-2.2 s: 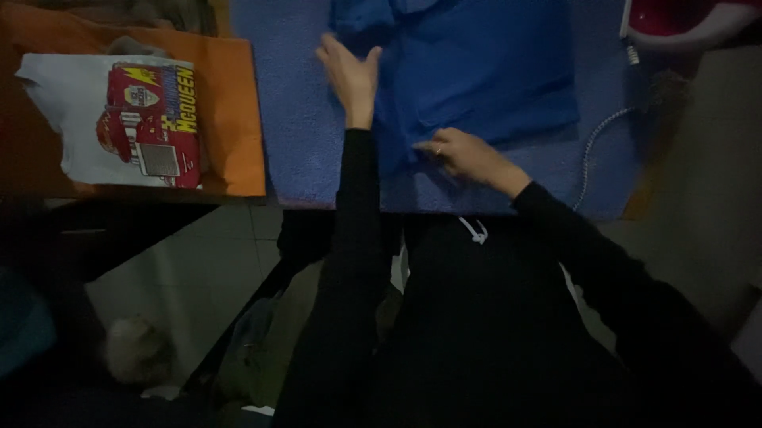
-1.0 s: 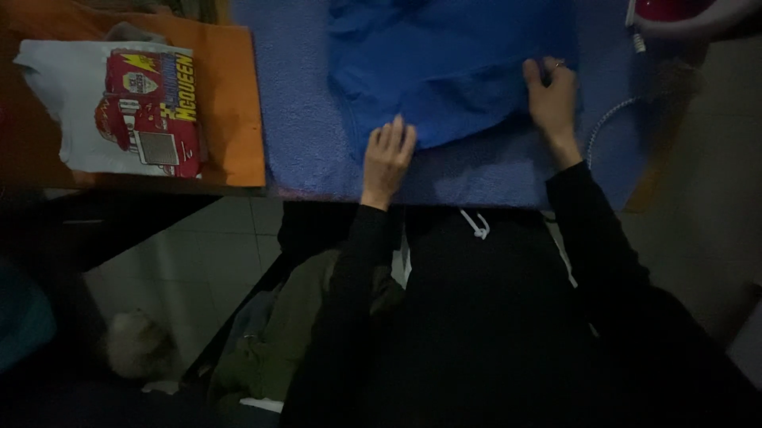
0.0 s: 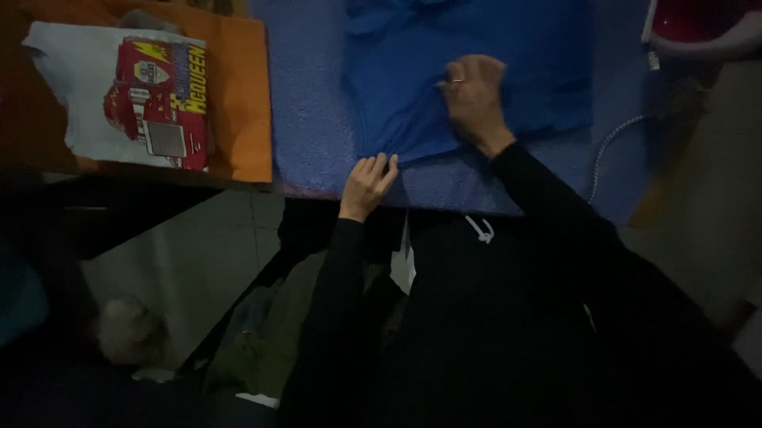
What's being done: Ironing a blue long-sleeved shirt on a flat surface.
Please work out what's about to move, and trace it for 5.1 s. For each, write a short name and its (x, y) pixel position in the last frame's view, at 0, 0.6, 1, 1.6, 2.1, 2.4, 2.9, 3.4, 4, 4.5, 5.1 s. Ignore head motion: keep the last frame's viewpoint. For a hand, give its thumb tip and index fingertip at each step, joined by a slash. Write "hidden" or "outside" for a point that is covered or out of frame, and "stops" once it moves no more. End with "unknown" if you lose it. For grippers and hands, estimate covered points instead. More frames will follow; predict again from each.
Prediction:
blue long-sleeved shirt: (443, 65) (472, 54) (474, 40) (474, 20) outside (452, 10) (442, 11) (439, 4) (440, 20) (443, 24) (456, 19)
left hand: (387, 166)/(394, 156) outside outside outside outside outside outside outside outside outside outside
right hand: (445, 80)/(452, 71) (457, 45)/(440, 23) (424, 57)/(407, 30) (429, 23)/(416, 4) outside outside outside outside outside outside (479, 27)/(472, 5)

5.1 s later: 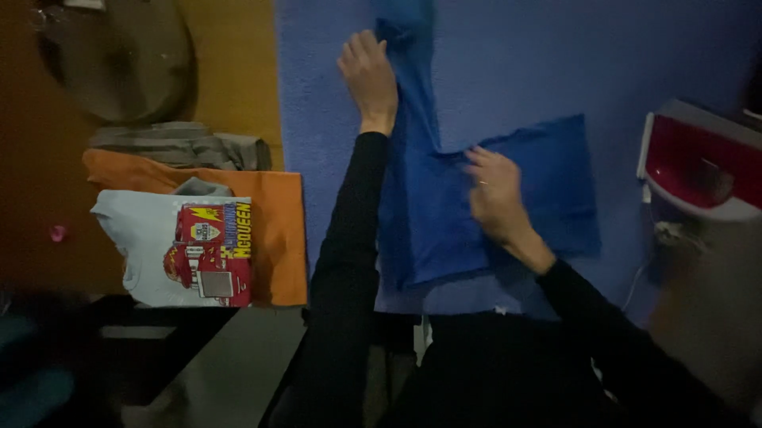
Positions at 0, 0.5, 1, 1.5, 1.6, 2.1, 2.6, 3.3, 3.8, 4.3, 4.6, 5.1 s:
blue long-sleeved shirt: (464, 202) (469, 220) (461, 207) (461, 207) (461, 207) (461, 207) (461, 207) (461, 207) (439, 212) (434, 222) (438, 219) (433, 213)
red and white iron: (705, 164) (705, 171) (599, 162) (406, 201) (405, 184) (395, 124) (389, 140) (389, 119) (412, 157) (499, 180) (500, 179) (438, 178)
left hand: (380, 41)/(373, 39) (434, 139)/(437, 109) (359, 117)/(354, 121) (335, 152)/(340, 157) (330, 157)/(335, 162) (327, 159)/(332, 163) (324, 159)/(329, 167) (326, 161)/(331, 167) (362, 191)/(358, 191) (368, 138)/(366, 147) (372, 121)/(369, 122) (362, 117)/(360, 115)
right hand: (481, 183)/(474, 168) (663, 202)/(722, 205) (643, 166)/(614, 188) (395, 188)/(400, 197) (394, 173)/(398, 187) (389, 90)/(390, 106) (382, 114)/(384, 122) (374, 84)/(377, 103) (404, 138)/(404, 150) (489, 214)/(498, 186) (464, 221)/(476, 191) (401, 205)/(433, 188)

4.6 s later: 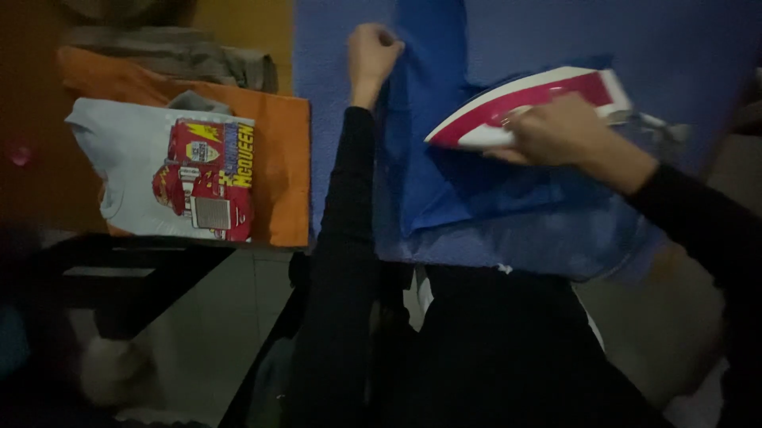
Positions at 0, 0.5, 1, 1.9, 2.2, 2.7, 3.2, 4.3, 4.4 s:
blue long-sleeved shirt: (470, 149) (469, 139) (471, 134) (480, 133) (475, 136) (479, 130) (501, 106) stops
red and white iron: (536, 113) (470, 106) (554, 105) (645, 64) (576, 91) (603, 37) (441, 106) (447, 30) outside
left hand: (400, 43)/(397, 45) (392, 35)/(389, 35) (382, 34)/(380, 34) (386, 33)/(380, 34) (390, 30)/(385, 34) (387, 33)/(384, 33) outside outside outside
right hand: (497, 153)/(510, 125) (433, 132)/(466, 117) (519, 103)/(549, 94) (588, 107)/(618, 90) (546, 113)/(578, 94) (542, 57)/(550, 55) (426, 89)/(428, 100) (440, 3)/(446, 21) outside

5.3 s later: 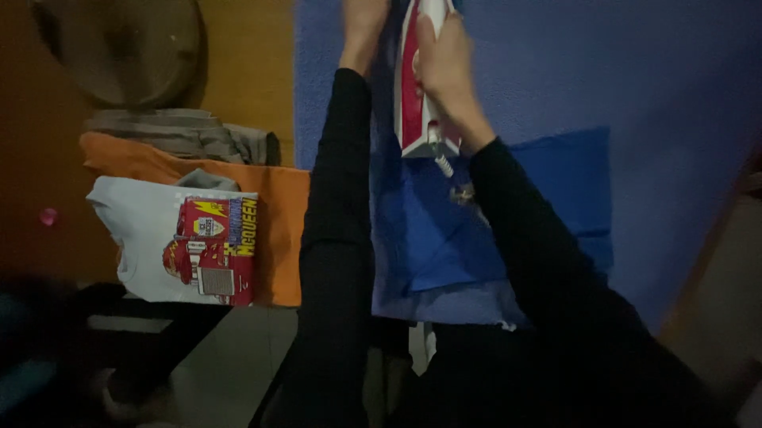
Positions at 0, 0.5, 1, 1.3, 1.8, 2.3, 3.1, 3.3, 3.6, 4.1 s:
blue long-sleeved shirt: (476, 205) (462, 220) (462, 220) (462, 220) (462, 212) (488, 294) (455, 252) (456, 254) (456, 250) (461, 255)
red and white iron: (426, 74) (410, 114) (469, 119) (673, 64) (690, 82) (681, 116) stops
right hand: (422, 14)/(431, 26) (391, 72)/(408, 72) (452, 95)/(458, 96) (662, 84)/(681, 53) (657, 107)/(719, 88) (580, 169)/(590, 144) (577, 175)/(562, 166) (546, 167)/(532, 164) (531, 175)/(521, 165) (738, 76)/outside

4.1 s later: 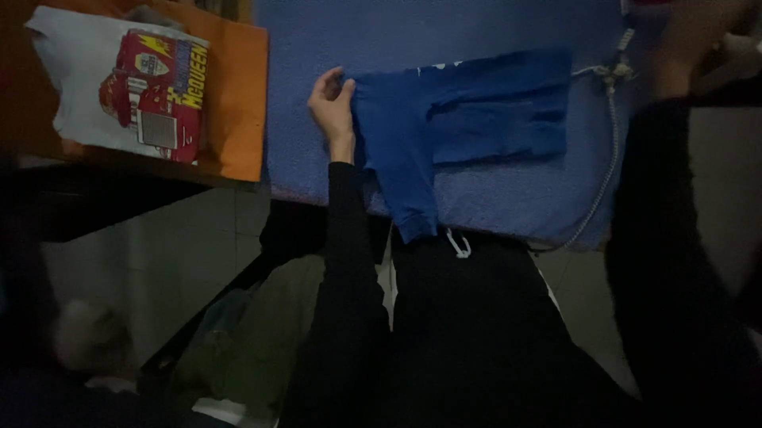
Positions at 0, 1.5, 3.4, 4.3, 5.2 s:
blue long-sleeved shirt: (446, 119) (444, 117) (450, 90) (455, 85) (450, 96)
red and white iron: (652, 4) (550, 159) (690, 47) (671, 14) (671, 14)
left hand: (352, 80)/(340, 66) (349, 76)/(340, 65) (340, 105)/(317, 97) (492, 143)/(486, 113) (397, 58)/(391, 57)
right hand: outside (528, 139)/(527, 118) (550, 33)/(536, 6) (539, 94)/(542, 68) (529, 44)/(537, 39)

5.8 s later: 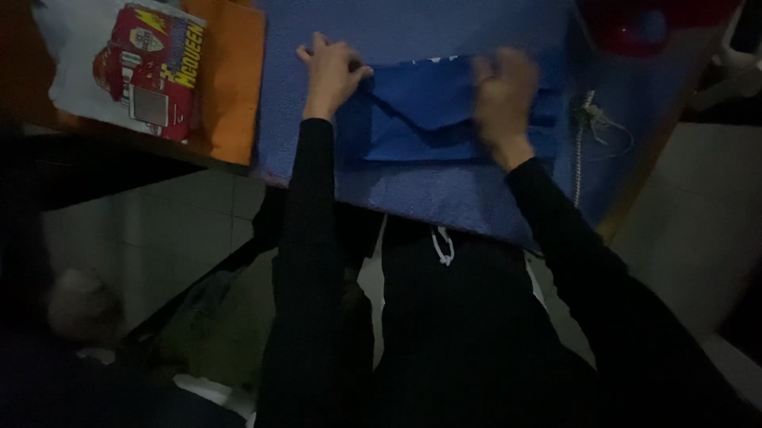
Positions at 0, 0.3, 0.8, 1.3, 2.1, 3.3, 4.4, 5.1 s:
blue long-sleeved shirt: (443, 109) (449, 116) (442, 119) (440, 114) (409, 106) (407, 106) (466, 72) (455, 61)
left hand: (371, 71)/(359, 68) (367, 77)/(347, 81) (486, 127)/(497, 95) (507, 159)/(503, 97) (393, 112)/(373, 93) (407, 97)/(374, 64) (435, 46)/(421, 4) (464, 83)/(429, 29)
right hand: (481, 77)/(482, 60) (421, 140)/(428, 101) (508, 128)/(529, 107) (514, 102)/(563, 94) (440, 95)/(427, 69) (401, 100)/(402, 63) (464, 135)/(471, 138) (628, 32)/(656, 21)

